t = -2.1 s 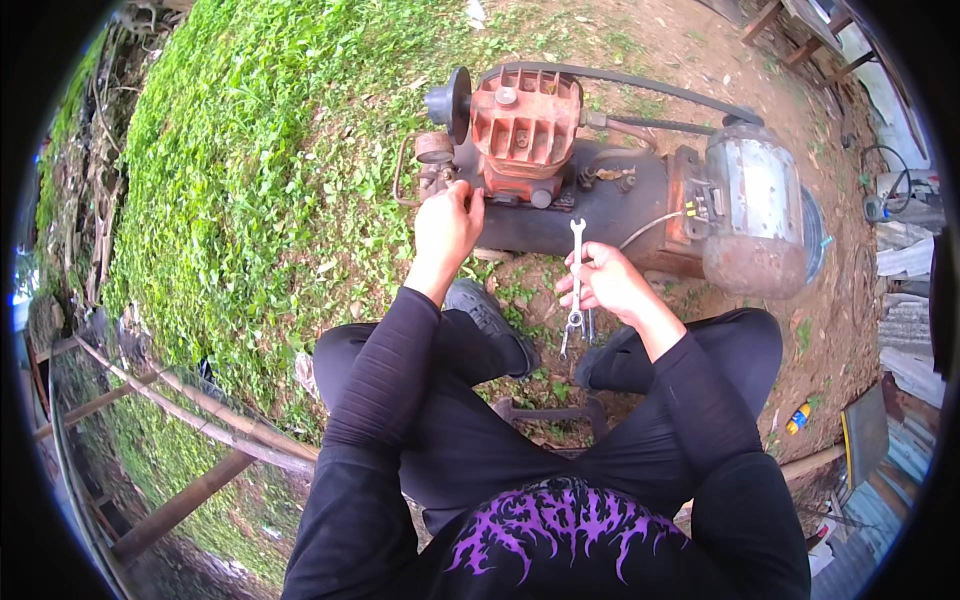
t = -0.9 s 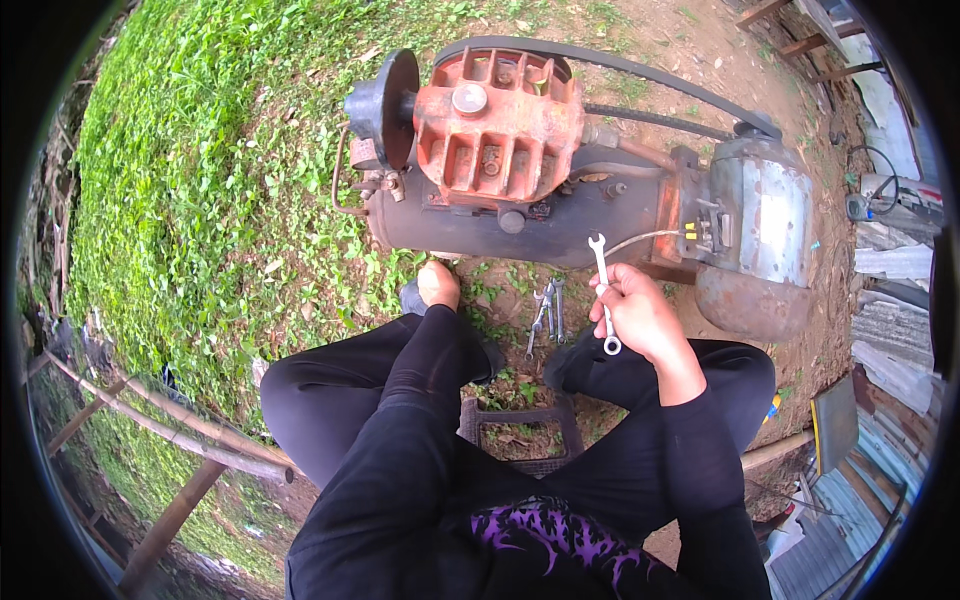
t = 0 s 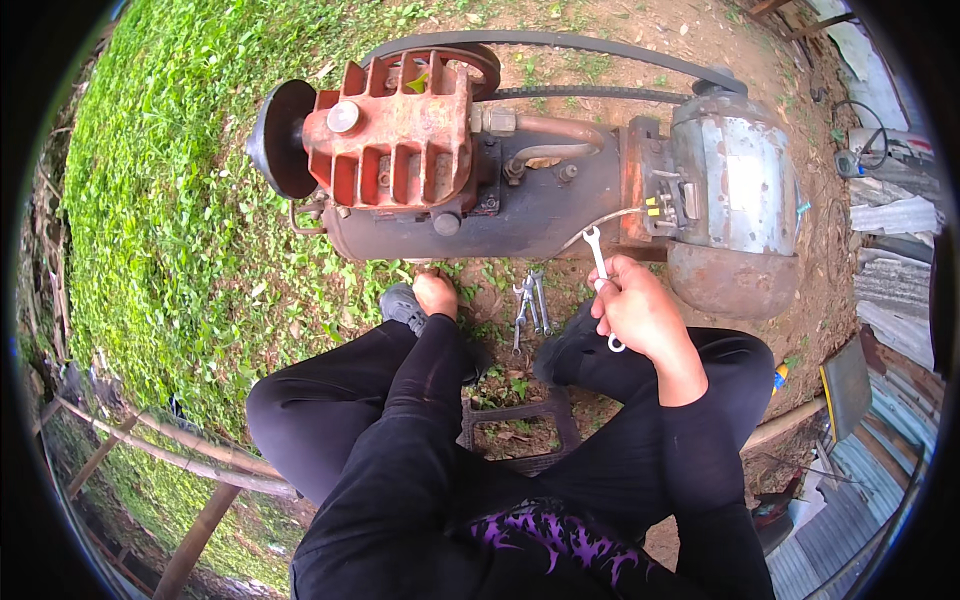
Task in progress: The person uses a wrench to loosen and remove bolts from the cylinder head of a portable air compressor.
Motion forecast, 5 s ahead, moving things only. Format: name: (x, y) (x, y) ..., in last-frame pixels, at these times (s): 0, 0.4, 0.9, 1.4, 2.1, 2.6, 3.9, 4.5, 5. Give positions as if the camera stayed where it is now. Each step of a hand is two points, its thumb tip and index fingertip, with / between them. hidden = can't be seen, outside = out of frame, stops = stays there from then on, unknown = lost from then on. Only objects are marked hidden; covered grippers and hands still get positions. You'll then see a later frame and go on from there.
silver combination wrench: (603, 286) (604, 295) (562, 242) (623, 99) (553, 133) (554, 97) (539, 102) (542, 90) (563, 138)
left hand: (442, 273)/(438, 274) (526, 286)/(517, 284) (475, 328)/(463, 317) (298, 144)/(300, 144) (311, 146)/(310, 154) (307, 151)/(305, 176) (300, 157)/(309, 159) (316, 154)/(308, 155) (305, 156)/(312, 157)
right hand: (603, 282)/(596, 283) (604, 290)/(597, 291) (570, 254)/(559, 241) (643, 110)/(635, 113) (539, 122)/(577, 141) (545, 83)/(564, 67) (558, 84)/(560, 86) (556, 72)/(548, 75) (577, 120)/(573, 118)

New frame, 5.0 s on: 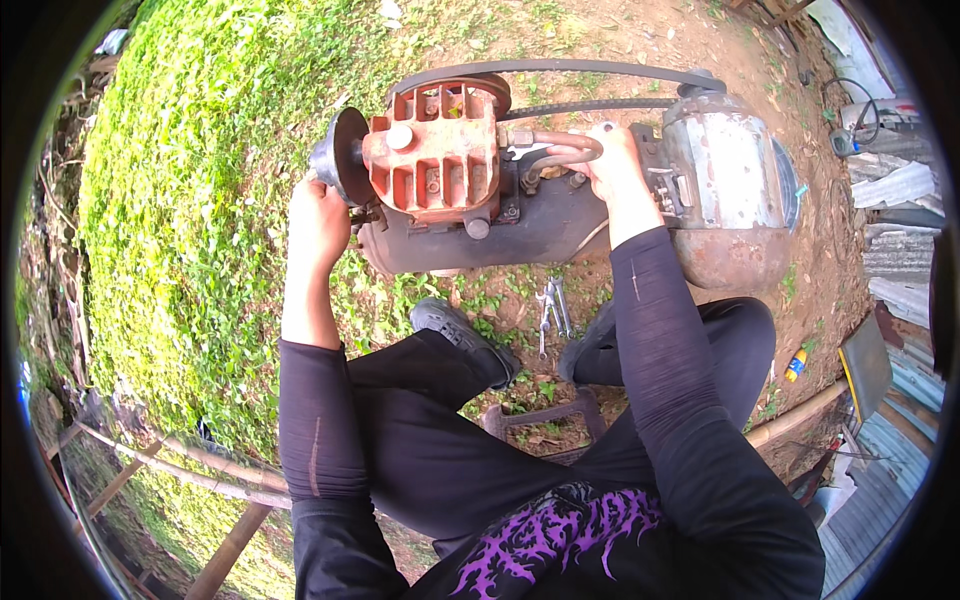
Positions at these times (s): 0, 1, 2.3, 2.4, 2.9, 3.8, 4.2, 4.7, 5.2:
silver combination wrench: (567, 150) (561, 133) (560, 129) (558, 128) (549, 124) (556, 131) (542, 121) (554, 107) (551, 131)
right hand: (578, 133)/(575, 131) (572, 116)/(567, 123) (565, 111)/(560, 110) (564, 117)/(559, 115) (556, 109)/(546, 119) (577, 109)/(559, 118) (540, 114)/(534, 122) (546, 104)/(544, 107) (574, 108)/(552, 121)

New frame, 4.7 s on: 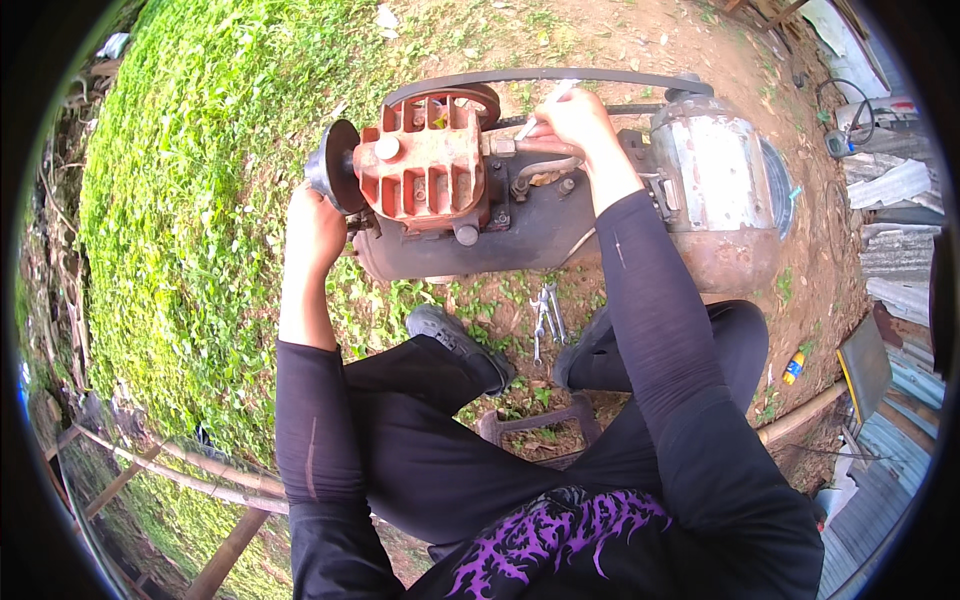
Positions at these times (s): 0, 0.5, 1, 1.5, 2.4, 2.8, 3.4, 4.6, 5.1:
silver combination wrench: (540, 115) (537, 140) (494, 126) (542, 138) (535, 116) (548, 141) (528, 125) (544, 145) (531, 131)
right hand: (531, 112)/(530, 116) (559, 116)/(539, 129) (500, 117)/(498, 122) (553, 123)/(545, 126) (539, 114)/(532, 120) (556, 127)/(543, 136) (524, 118)/(518, 125) (553, 142)/(535, 140) (529, 125)/(525, 135)

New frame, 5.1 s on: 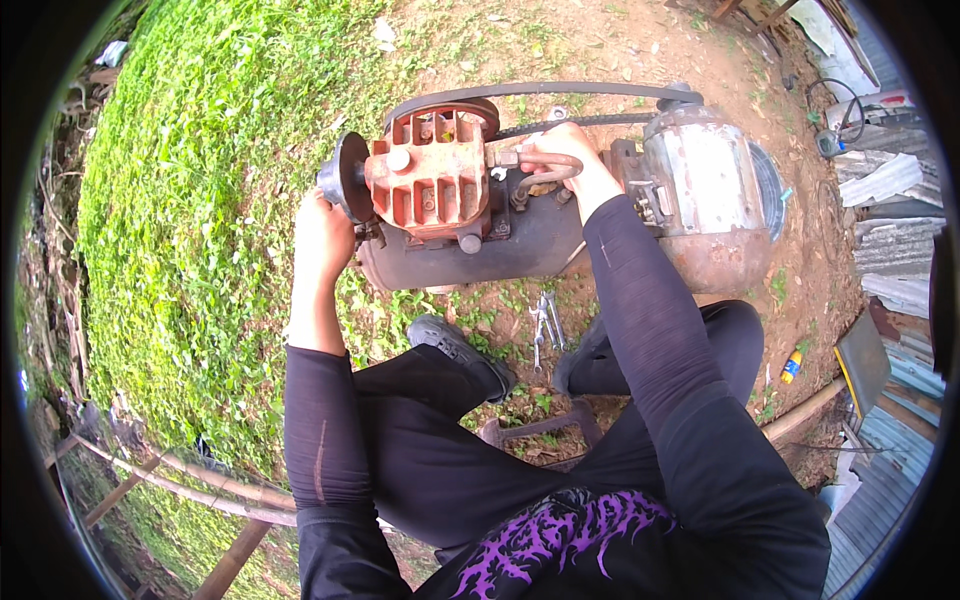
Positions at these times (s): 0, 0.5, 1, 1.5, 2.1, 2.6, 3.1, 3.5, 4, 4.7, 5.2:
silver combination wrench: (530, 142) (534, 144) (498, 132) (562, 132) (541, 153) (489, 137) (533, 139) (534, 143) (532, 139) (538, 133) (536, 150)
right hand: (528, 137)/(524, 147) (535, 142)/(526, 146) (505, 140)/(505, 136) (569, 118)/(588, 113) (555, 134)/(552, 137) (495, 116)/(497, 121) (535, 125)/(537, 130) (540, 137)/(536, 136) (544, 133)/(536, 136) (541, 119)/(537, 117) (553, 134)/(545, 133)

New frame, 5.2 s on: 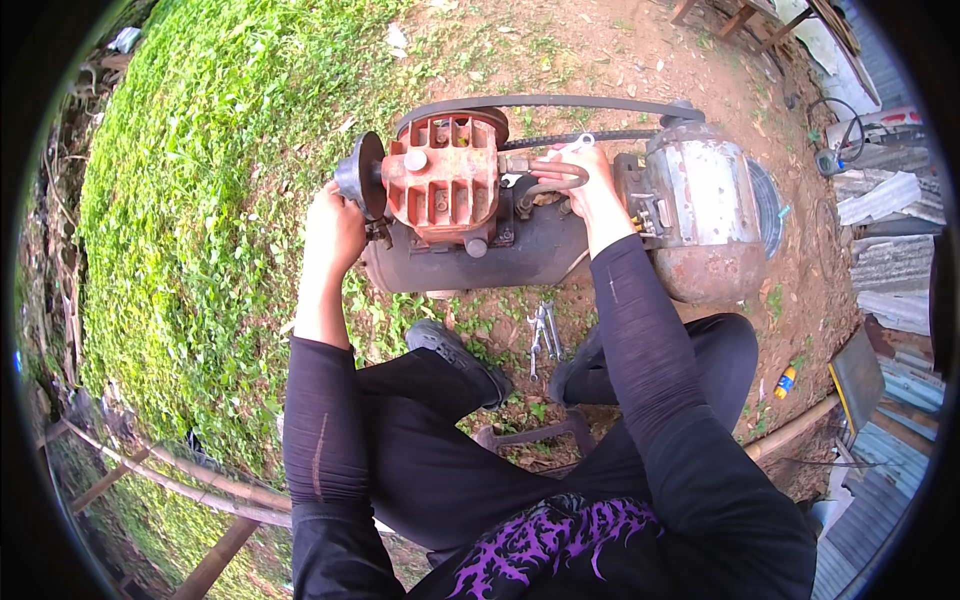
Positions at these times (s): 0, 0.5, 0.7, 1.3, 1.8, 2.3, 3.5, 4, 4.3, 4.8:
silver combination wrench: (546, 160) (506, 145) (546, 143) (533, 142) (548, 146) (554, 164) (530, 147) (539, 143) (551, 168) (512, 137)
right hand: (564, 147)/(556, 145) (520, 134)/(516, 136) (546, 133)/(542, 137) (538, 140)/(530, 141) (553, 139)/(549, 140) (564, 158)/(554, 158) (536, 149)/(533, 149) (540, 132)/(537, 137) (558, 158)/(554, 158) (521, 144)/(519, 146)

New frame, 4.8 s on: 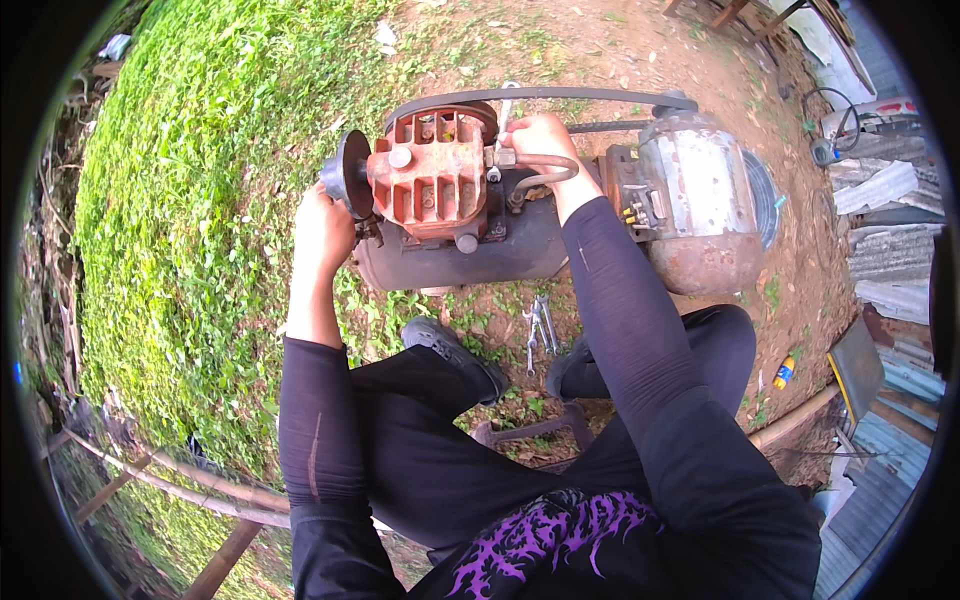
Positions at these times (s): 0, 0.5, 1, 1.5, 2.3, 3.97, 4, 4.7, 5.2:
silver combination wrench: (501, 130) (536, 144) (532, 146) (529, 133) (495, 138) (522, 137) (519, 136) (534, 148) (527, 134)
right hand: (510, 138)/(508, 139) (537, 139)/(532, 141) (536, 142)/(528, 146) (538, 127)/(527, 136) (502, 143)/(502, 148) (506, 145)/(506, 149) (503, 143)/(505, 147) (513, 146)/(515, 161) (518, 134)/(513, 139)

